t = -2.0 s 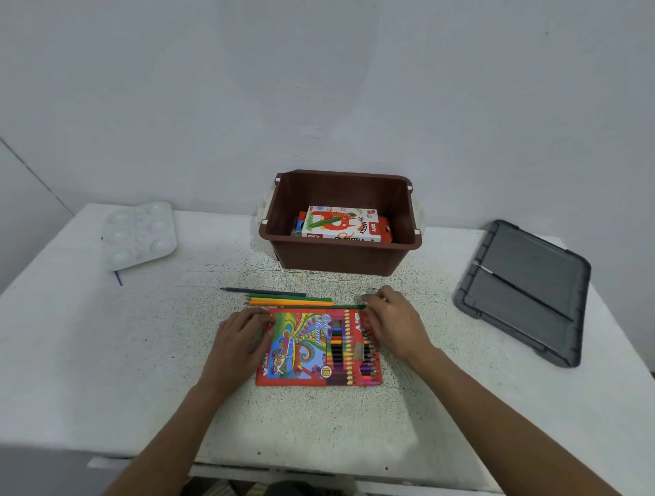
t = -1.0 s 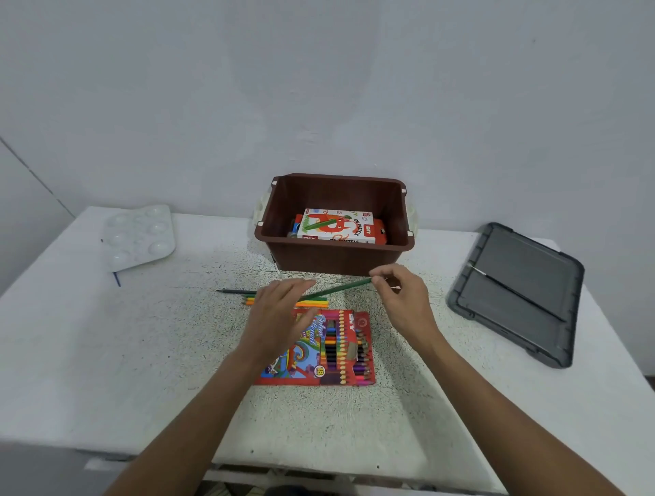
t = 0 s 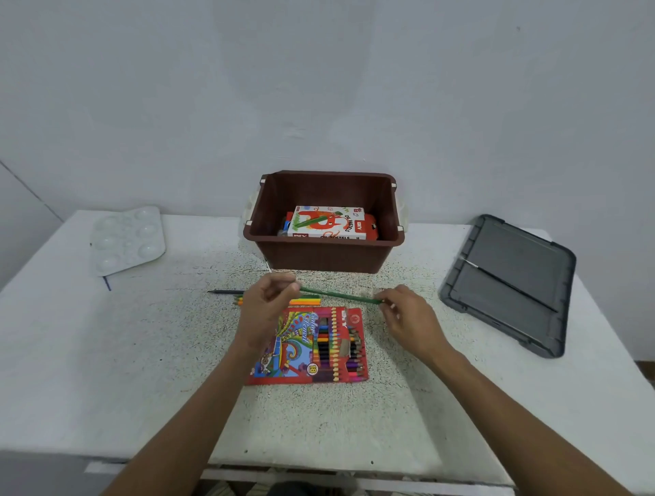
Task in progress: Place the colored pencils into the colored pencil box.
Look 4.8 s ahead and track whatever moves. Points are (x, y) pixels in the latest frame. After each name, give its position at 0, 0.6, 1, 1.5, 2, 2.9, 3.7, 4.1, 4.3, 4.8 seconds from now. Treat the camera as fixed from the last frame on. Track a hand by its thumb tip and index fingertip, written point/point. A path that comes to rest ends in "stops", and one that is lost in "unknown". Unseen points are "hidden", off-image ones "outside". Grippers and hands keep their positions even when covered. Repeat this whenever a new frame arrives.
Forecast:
dark green colored pencil: (341, 296) (380, 318) (355, 321) hidden hidden hidden hidden hidden hidden hidden
dark gray colored pencil: (237, 292) (237, 292) (237, 292) (237, 292) (237, 292) (261, 290) (268, 272) (311, 289) (312, 294) (395, 308)
left hand: (295, 287)/(294, 284) (266, 331)/(261, 318) (266, 333)/(260, 318) (266, 334)/(261, 319) (254, 307)/(253, 301) (256, 289)/(259, 282) (275, 277)/(278, 270) (314, 295)/(316, 288) (314, 298)/(316, 292) (259, 325)/(253, 313)
right hand: (382, 303)/(375, 298) (421, 322)/(419, 316) (368, 328)/(368, 322) (364, 325)/(357, 318) (364, 330)/(359, 317) (361, 332)/(358, 319) (358, 329)/(355, 317) (355, 304)/(357, 288) (355, 309)/(355, 301) (449, 318)/(441, 303)

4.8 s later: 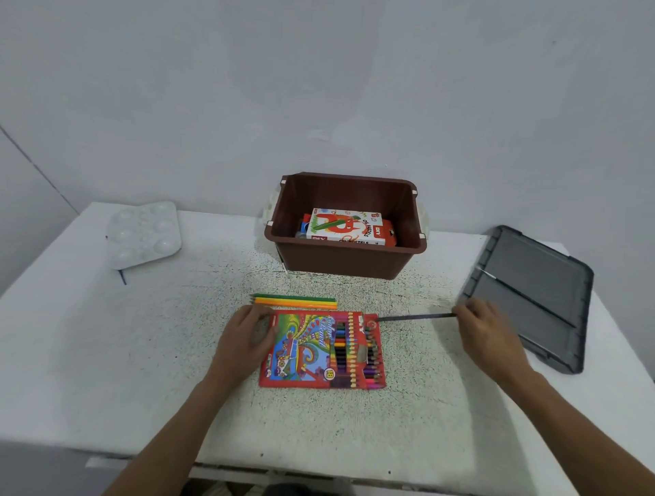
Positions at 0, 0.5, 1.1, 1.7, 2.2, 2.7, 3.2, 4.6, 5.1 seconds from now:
dark gray colored pencil: (418, 317) (376, 321) hidden hidden hidden hidden hidden hidden hidden
orange colored pencil: (295, 305) (295, 305) (295, 305) (295, 305) (329, 304) (327, 295) (338, 324) hidden hidden
left hand: (276, 328)/(270, 315) (278, 332)/(271, 316) (279, 327)/(272, 316) (268, 315)/(272, 303) (283, 319)/(284, 294) (318, 298)/(316, 294) (334, 317)/(333, 313) (280, 331)/(275, 318) (280, 325)/(273, 313)
right hand: (468, 329)/(460, 314) (386, 343)/(383, 322) (380, 338)/(379, 323) (384, 337)/(380, 323) (381, 338)/(378, 325) (364, 319)/(364, 306) (362, 323)/(356, 317) (371, 336)/(371, 321) (382, 337)/(377, 318)

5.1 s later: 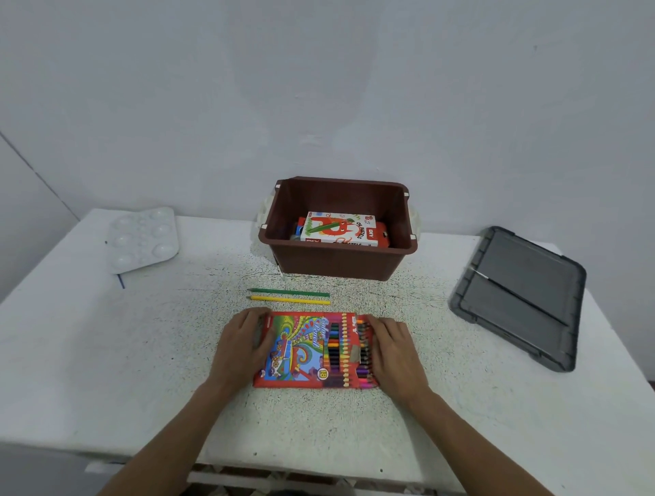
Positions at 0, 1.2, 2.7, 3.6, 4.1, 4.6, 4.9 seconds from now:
yellow colored pencil: (289, 300) (306, 282) (393, 320) hidden hidden hidden hidden
green colored pencil: (289, 292) (289, 292) (289, 292) (289, 292) (293, 291) (296, 269) (275, 275)
left hand: (274, 325)/(267, 314) (312, 291)/(307, 284) (284, 337)/(273, 311) (280, 330)/(271, 311) (278, 296)/(289, 286) (294, 280)/(299, 272) (297, 282)/(293, 280)
right hand: (374, 336)/(369, 318) (367, 320)/(367, 302) (428, 319)/(428, 315) (367, 331)/(367, 312) (370, 329)/(367, 315) (370, 326)/(365, 312) (355, 313)/(355, 296)

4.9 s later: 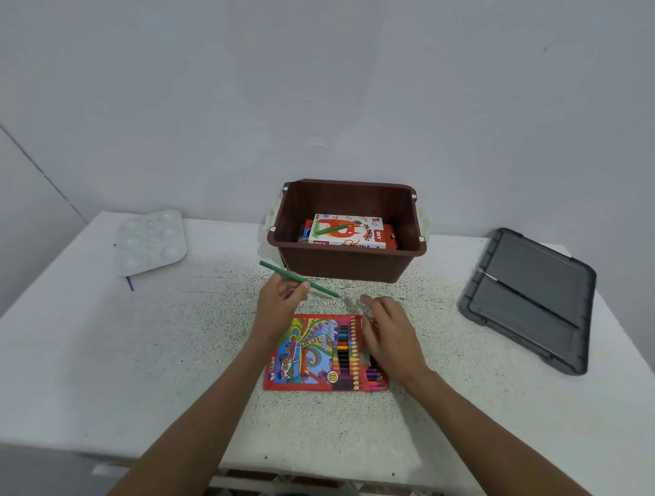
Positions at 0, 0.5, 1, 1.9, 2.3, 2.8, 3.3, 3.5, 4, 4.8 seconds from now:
green colored pencil: (300, 280) (321, 306) (408, 319) (406, 314) (389, 317) (378, 316) (379, 318) hidden hidden hidden
left hand: (306, 285)/(302, 283) (313, 306)/(310, 298) (291, 335)/(282, 312) (291, 334)/(281, 311) (290, 335)/(281, 311) (290, 336)/(281, 311) (293, 336)/(297, 313) (315, 354)/(321, 324) (316, 357)/(324, 328) (325, 365)/(334, 331)
right hand: (365, 316)/(364, 299) (366, 321)/(366, 310) (454, 322)/(449, 312) (452, 323)/(444, 308) (429, 325)/(422, 313) (391, 327)/(393, 320) (383, 332)/(383, 319) (377, 338)/(372, 323) (373, 339)/(374, 318) (375, 347)/(381, 326)

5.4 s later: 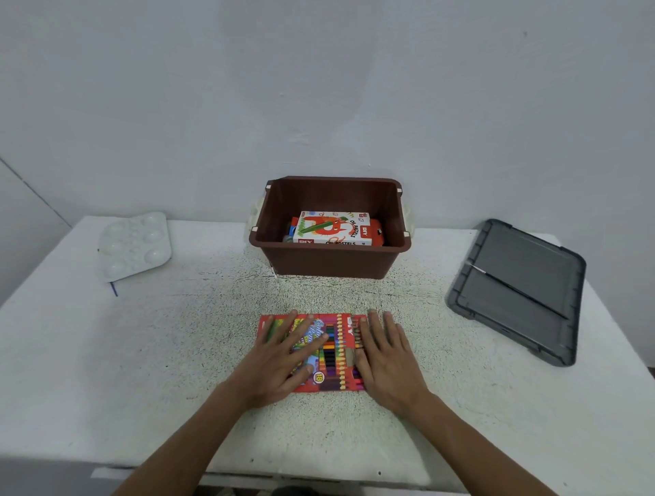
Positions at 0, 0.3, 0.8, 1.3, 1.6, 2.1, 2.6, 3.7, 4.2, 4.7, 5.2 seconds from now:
left hand: (313, 364)/(322, 330) (313, 363)/(322, 330) (312, 363)/(322, 331) (313, 363)/(322, 330) (313, 363)/(322, 331) (313, 364)/(322, 331) (313, 364)/(322, 330) (308, 363)/(303, 323) stops
right hand: (355, 347)/(363, 316) (348, 348)/(362, 310) (338, 350)/(356, 308) (340, 361)/(360, 314) (345, 365)/(366, 316) (339, 374)/(365, 324) (335, 388)/(364, 337) (331, 408)/(364, 353) (332, 398)/(363, 347) (335, 383)/(365, 324) (334, 361)/(359, 312)

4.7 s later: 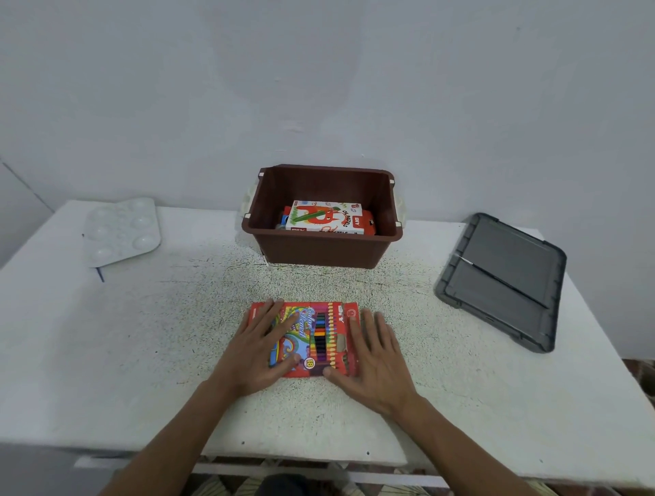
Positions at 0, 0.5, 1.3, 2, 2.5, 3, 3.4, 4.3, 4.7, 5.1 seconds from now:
red colored pencil box: (304, 340) (304, 340) (304, 340) (295, 340) (296, 340) (296, 340) (296, 340) (291, 298) (293, 243) (312, 198)
left hand: (298, 353)/(294, 312) (297, 353)/(294, 312) (297, 353)/(294, 312) (297, 353)/(294, 313) (295, 353)/(293, 312) (296, 353)/(293, 312) (285, 338)/(279, 307) (279, 277)/(272, 263) (275, 218)/(272, 214) (303, 173)/(300, 175)
right hand: (327, 368)/(356, 312) (325, 347)/(350, 300) (360, 313)/(352, 303) (302, 326)/(333, 297) (299, 326)/(333, 298) (303, 325)/(325, 295) (331, 316)/(343, 295) (306, 281)/(332, 252) (319, 222)/(337, 193) (334, 173)/(350, 152)

